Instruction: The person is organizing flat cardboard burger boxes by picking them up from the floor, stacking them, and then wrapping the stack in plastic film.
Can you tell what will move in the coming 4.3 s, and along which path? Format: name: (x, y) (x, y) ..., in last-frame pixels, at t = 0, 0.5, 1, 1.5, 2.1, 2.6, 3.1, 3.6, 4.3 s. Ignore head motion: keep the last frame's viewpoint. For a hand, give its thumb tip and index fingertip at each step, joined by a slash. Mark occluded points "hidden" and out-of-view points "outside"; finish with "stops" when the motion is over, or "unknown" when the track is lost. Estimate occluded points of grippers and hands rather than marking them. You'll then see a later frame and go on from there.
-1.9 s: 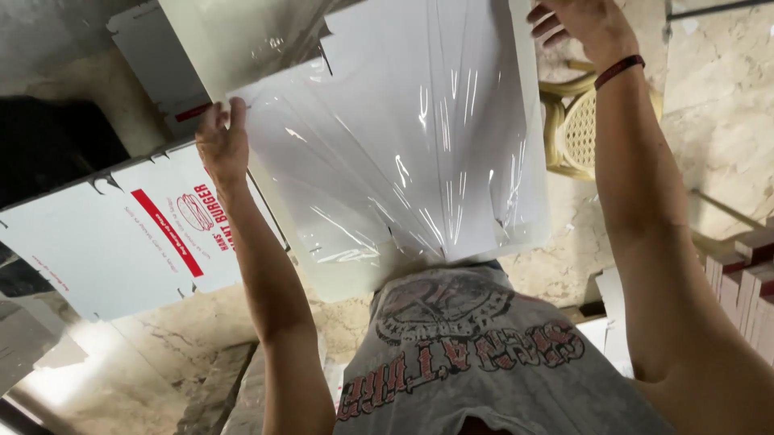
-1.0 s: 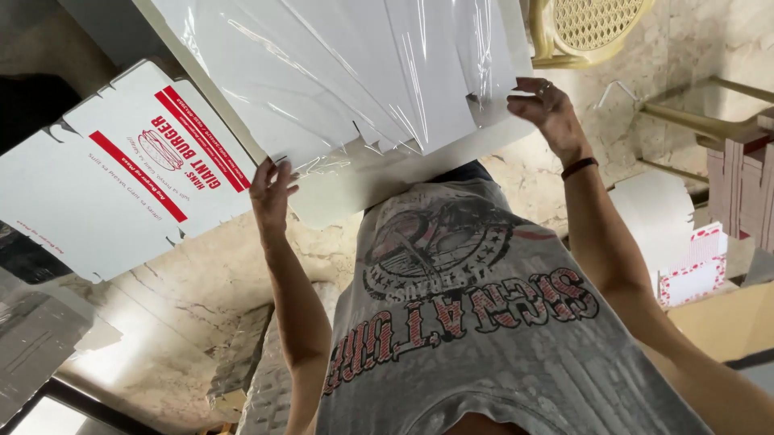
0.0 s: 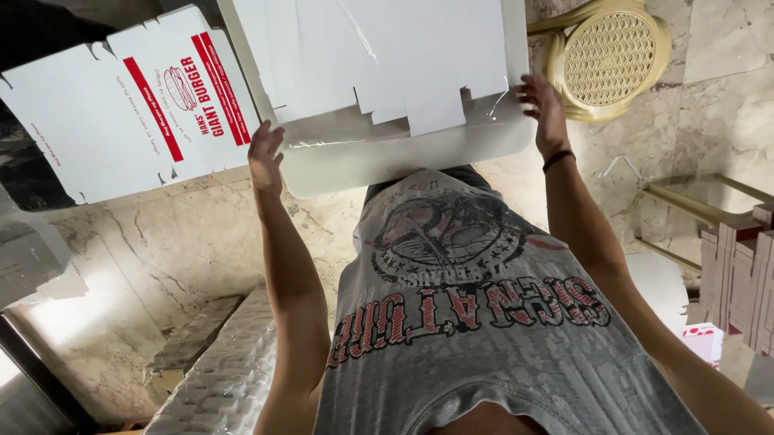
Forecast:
clear plastic film sheet: (381, 54) (380, 51) (356, 12) outside outside outside outside outside (372, 16)
left hand: (268, 127)/(267, 121) (266, 124)/(268, 127) (235, 96)/(248, 87) outside outside outside outside (281, 75)/(260, 52) (268, 67)/(264, 64)
right hand: (537, 73)/(516, 80) (511, 77)/(508, 68) (506, 46)/(499, 51) outside outside outside outside outside outside

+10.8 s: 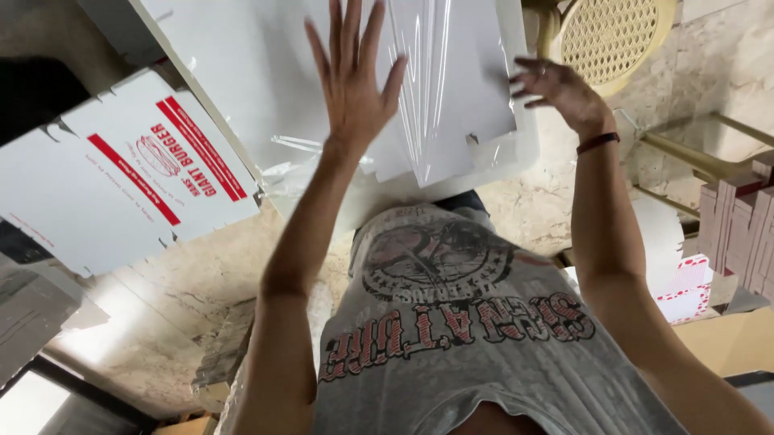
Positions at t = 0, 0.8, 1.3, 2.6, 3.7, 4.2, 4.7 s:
clear plastic film sheet: (357, 73) (383, 140) (398, 134) (398, 135) (398, 161) (395, 164) (396, 137)
left hand: (407, 72)/(377, 27) (383, 123)/(351, 90) unknown
right hand: (522, 75)/(512, 57) (535, 154)/(532, 151) (525, 126)/(519, 126) (523, 144)/(526, 129) (395, 201)/(389, 191) (333, 201)/(330, 177) (321, 201)/(293, 190)

